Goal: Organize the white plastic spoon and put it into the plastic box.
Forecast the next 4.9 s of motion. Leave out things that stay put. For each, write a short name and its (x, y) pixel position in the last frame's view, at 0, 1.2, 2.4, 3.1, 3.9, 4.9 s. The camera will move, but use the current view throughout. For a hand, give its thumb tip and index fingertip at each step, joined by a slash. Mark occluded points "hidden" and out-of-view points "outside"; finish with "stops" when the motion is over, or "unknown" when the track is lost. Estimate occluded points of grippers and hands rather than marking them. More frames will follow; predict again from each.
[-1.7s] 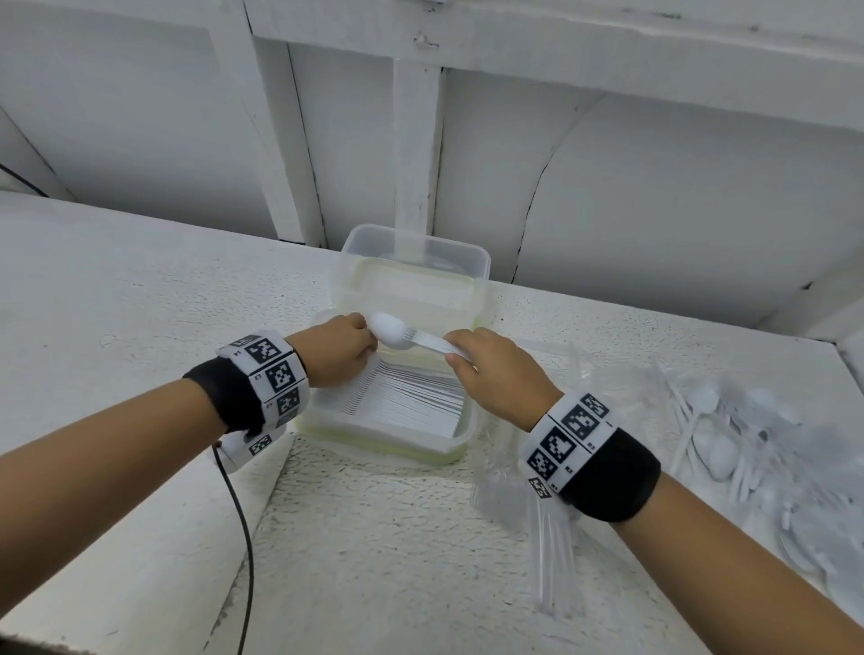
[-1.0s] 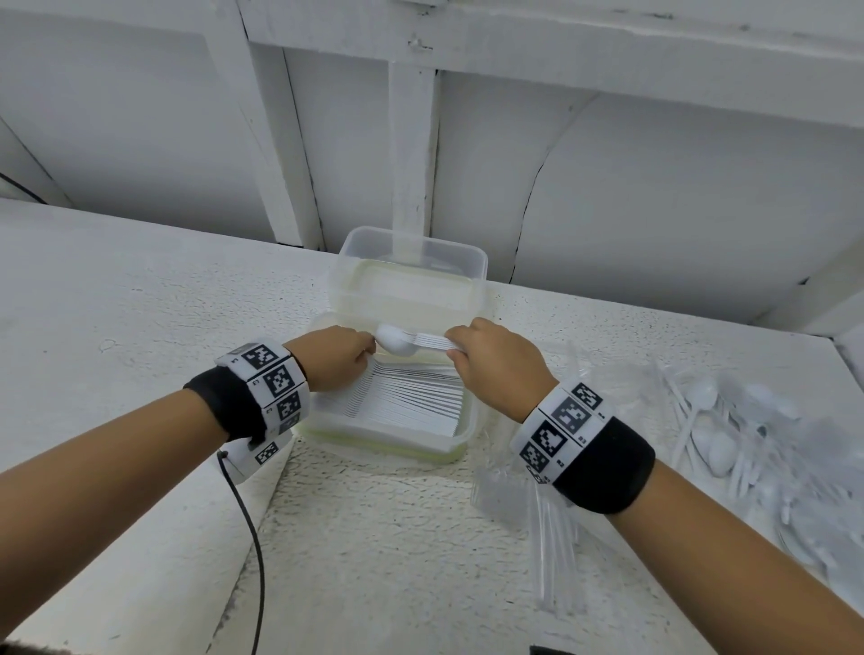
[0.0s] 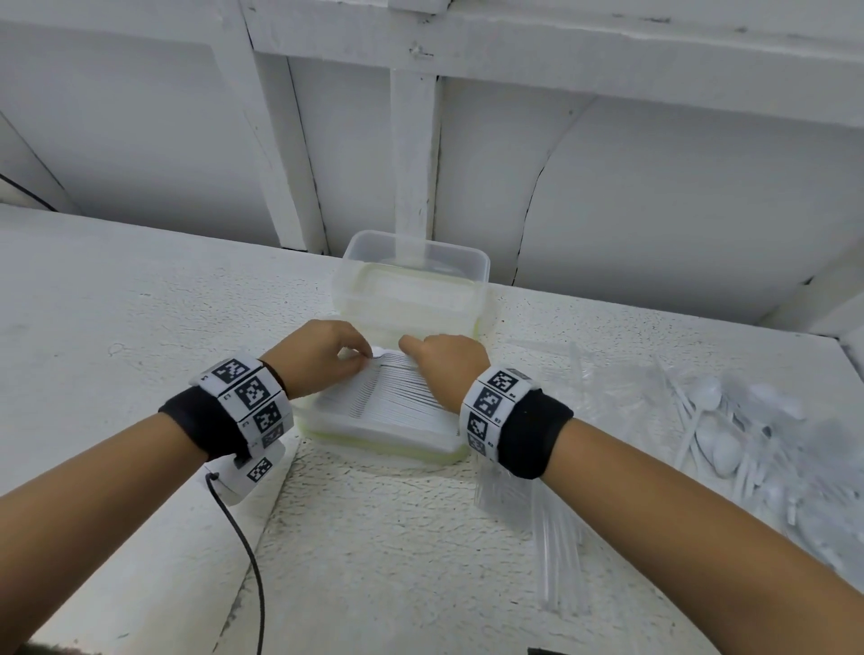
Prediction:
bunch of white plastic spoons: hidden hidden (744, 581) outside (727, 611) hidden
small bunch of white plastic spoons: hidden hidden hidden hidden (690, 418) (626, 412)
left hand: (363, 355)/(371, 354) (343, 337)/(345, 317) (694, 527)/(694, 511) (710, 584)/(712, 532) (649, 367)/(664, 393) (648, 420)/(652, 435)
right hand: (431, 359)/(409, 346) (467, 355)/(456, 345) (756, 614)/(722, 565) outside/(828, 497) (738, 605)/(716, 591) (701, 435)/(718, 450)

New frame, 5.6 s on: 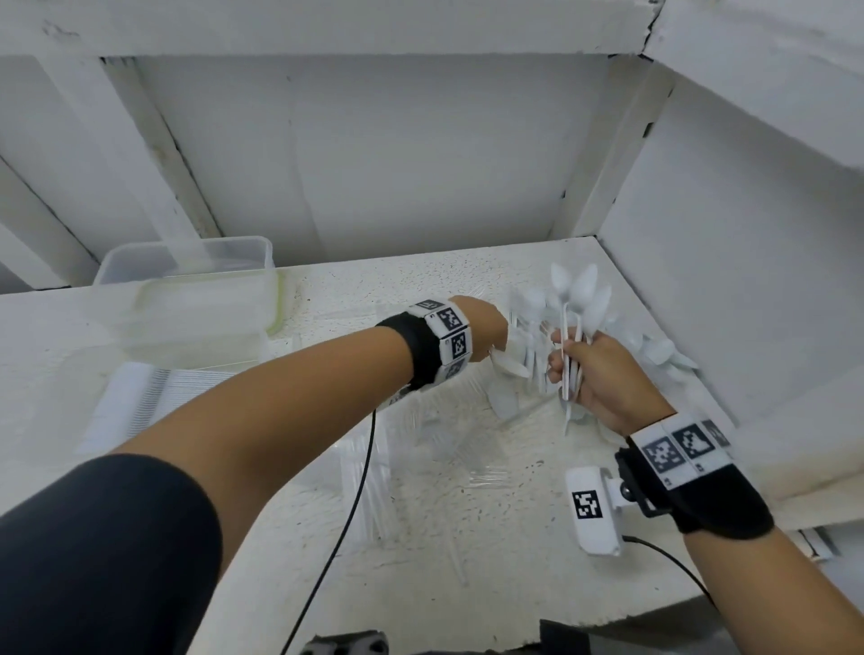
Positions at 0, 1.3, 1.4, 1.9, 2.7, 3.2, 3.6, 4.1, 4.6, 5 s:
bunch of white plastic spoons: (575, 317) (572, 300) (572, 300) (570, 315) (484, 303) (390, 357) (364, 361) (404, 338) (355, 356) (364, 358)
small bunch of white plastic spoons: (509, 361) (506, 316) (504, 316) (502, 332) (363, 311) (288, 385) (268, 386) (302, 385) (289, 397) (284, 408)
left hand: (487, 343)/(509, 338) (486, 315)/(486, 306) (487, 323)/(485, 315) (477, 342)/(476, 342) (389, 327)/(378, 331) (331, 398)/(315, 398) (317, 392)/(310, 398) (265, 353)/(324, 359) (298, 366)/(311, 362) (269, 370)/(291, 358)
right hand: (565, 342)/(553, 337) (566, 304)/(551, 317) (564, 308)/(550, 320) (561, 318)/(546, 329) (456, 312)/(446, 318) (360, 344)/(354, 378) (338, 351)/(334, 354) (366, 333)/(368, 344) (309, 360)/(318, 361) (325, 359)/(340, 352)

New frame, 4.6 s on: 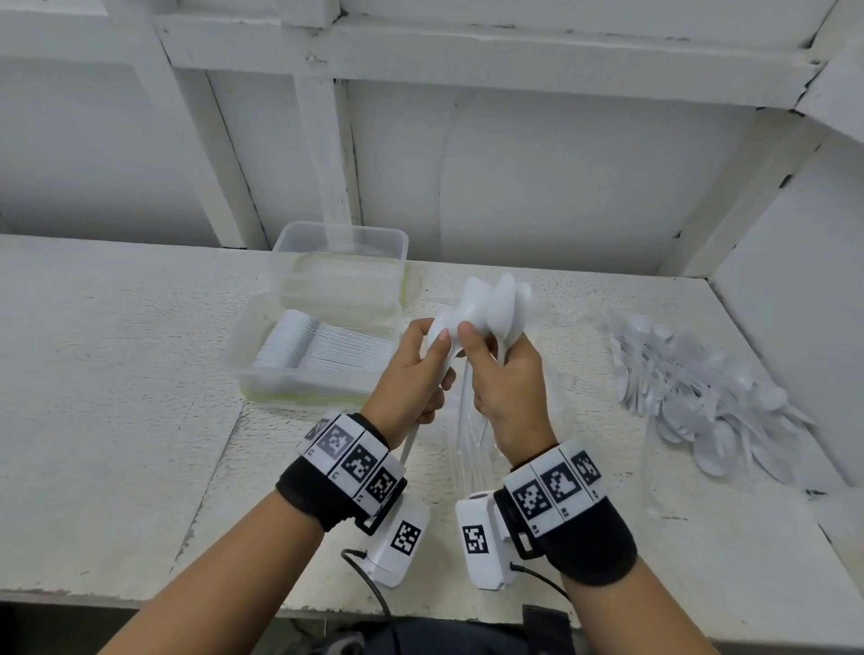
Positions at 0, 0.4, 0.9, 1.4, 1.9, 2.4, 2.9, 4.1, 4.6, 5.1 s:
bunch of white plastic spoons: (497, 327) (509, 327) (453, 349) (433, 365) (433, 370) (406, 384) (418, 399) (374, 392) (307, 335) (299, 370)
small bunch of white plastic spoons: (435, 351) (425, 361) (436, 373) hidden hidden hidden hidden hidden hidden hidden
left hand: (449, 326)/(455, 328) (420, 328)/(439, 321) (433, 324)/(456, 327) (406, 322)/(422, 328) (416, 332)/(429, 327) (407, 306)/(419, 313) (423, 328)/(430, 322) (375, 401)/(362, 402) (237, 311)/(235, 301) (233, 330)/(240, 316)
right hand: (462, 322)/(468, 325) (475, 323)/(492, 319) (435, 343)/(439, 348) (428, 364)/(421, 379) (415, 361)/(433, 389) (443, 362)/(445, 346) (426, 371)/(412, 370) (391, 400)/(388, 384) (337, 334)/(332, 322) (328, 364)/(326, 362)

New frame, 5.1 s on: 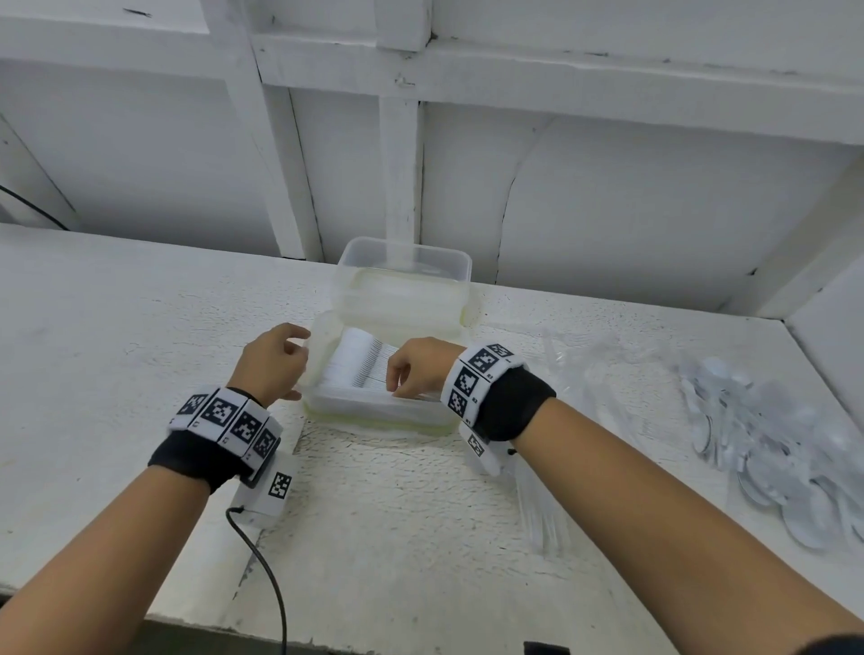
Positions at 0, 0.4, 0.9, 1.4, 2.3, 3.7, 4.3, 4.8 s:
pile of white plastic spoons: (775, 446) (775, 446) (775, 446) (775, 446) (775, 446) (754, 441) (705, 425) (714, 430)
left hand: (302, 348)/(307, 333) (302, 348)/(308, 334) (303, 349)/(309, 335) (302, 349)/(308, 338) (300, 349)/(304, 341) (677, 467)/(692, 445) (638, 474)/(639, 455) (629, 462)/(629, 448)
right hand: (394, 390)/(391, 386) (394, 390)/(391, 386) (393, 396)/(387, 395) (396, 395)/(387, 393) (385, 391)/(380, 390) (761, 440)/(795, 405) (688, 458)/(703, 418) (670, 449)/(655, 430)

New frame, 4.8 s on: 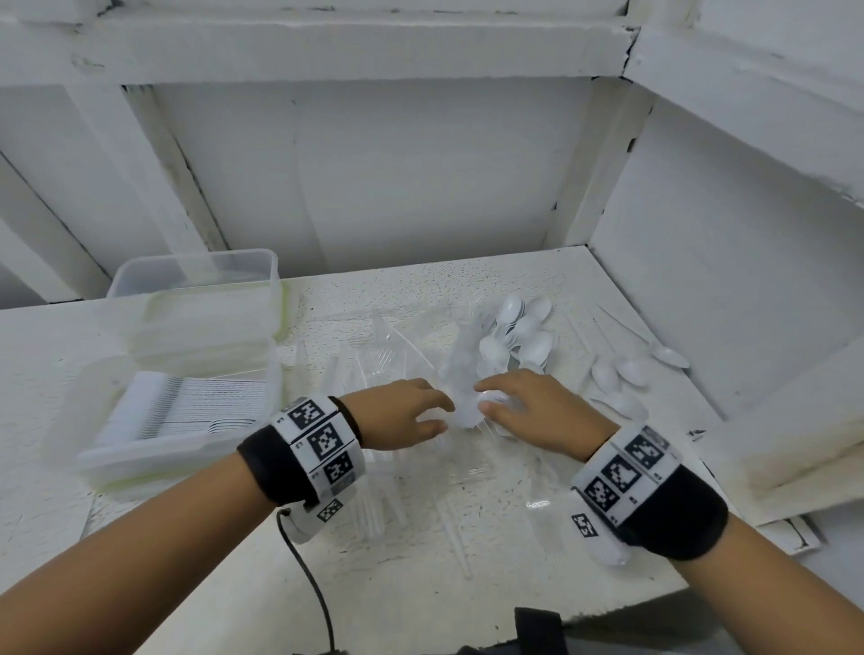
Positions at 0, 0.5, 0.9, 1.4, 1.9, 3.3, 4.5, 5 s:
pile of white plastic spoons: (516, 367) (531, 383) (519, 380) (496, 397) (500, 386) stops
handful of white plastic spoons: hidden hidden hidden hidden (582, 340) (585, 327) (502, 346) (556, 340)
small bunch of white plastic spoons: hidden hidden hidden hidden hidden (451, 319) (387, 305) (427, 339)
left hand: (447, 422)/(454, 407) (446, 402)/(452, 391) (421, 428)/(428, 410) (459, 388)/(465, 373) (499, 368)/(490, 366) (472, 328)/(449, 317) (405, 292)/(392, 290) (435, 280)/(437, 307)
right hand: (477, 399)/(470, 383) (625, 352)/(639, 339) (550, 381)/(559, 391) (547, 374)/(546, 396) (581, 335)/(574, 347) (575, 314)/(577, 325) (509, 372)/(514, 373) (539, 336)/(523, 348)

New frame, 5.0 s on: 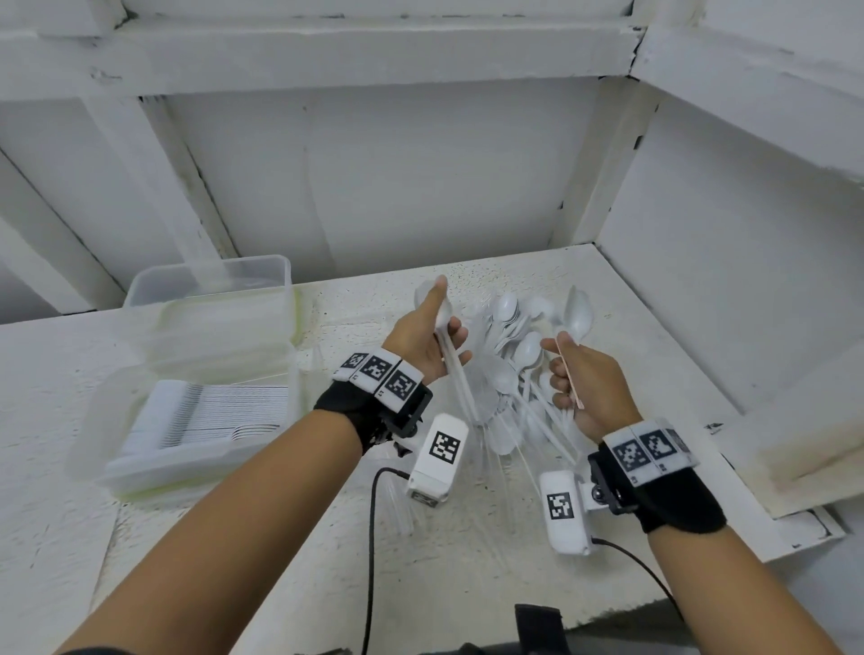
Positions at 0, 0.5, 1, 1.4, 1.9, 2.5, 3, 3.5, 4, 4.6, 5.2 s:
handful of white plastic spoons: (574, 338) (602, 349) (598, 349) (607, 337) (499, 286) (509, 328) (434, 334) (381, 356) (377, 359) (384, 358) (375, 356)
small bunch of white plastic spoons: (445, 340) (520, 334) (532, 352) (529, 298) (417, 331) (348, 397) (349, 405) (356, 426) (347, 431) (338, 422) (340, 420)
left hand: (452, 281)/(454, 308) (519, 341)/(506, 344) (533, 355)/(515, 341) (530, 307)/(527, 312) (443, 342)/(438, 346) (350, 387)/(360, 399) (358, 379)/(366, 373) (339, 354)/(386, 369) (324, 349)/(362, 370) (314, 348)/(325, 356) (316, 350)/(343, 359)
right hand: (557, 333)/(541, 346) (579, 359)/(578, 362) (573, 361)/(569, 365) (579, 346)/(569, 352) (466, 306)/(464, 304) (482, 341)/(480, 357) (413, 357)/(420, 387) (363, 382)/(356, 393) (360, 379)/(356, 383) (383, 375)/(364, 400) (370, 388)/(357, 388)

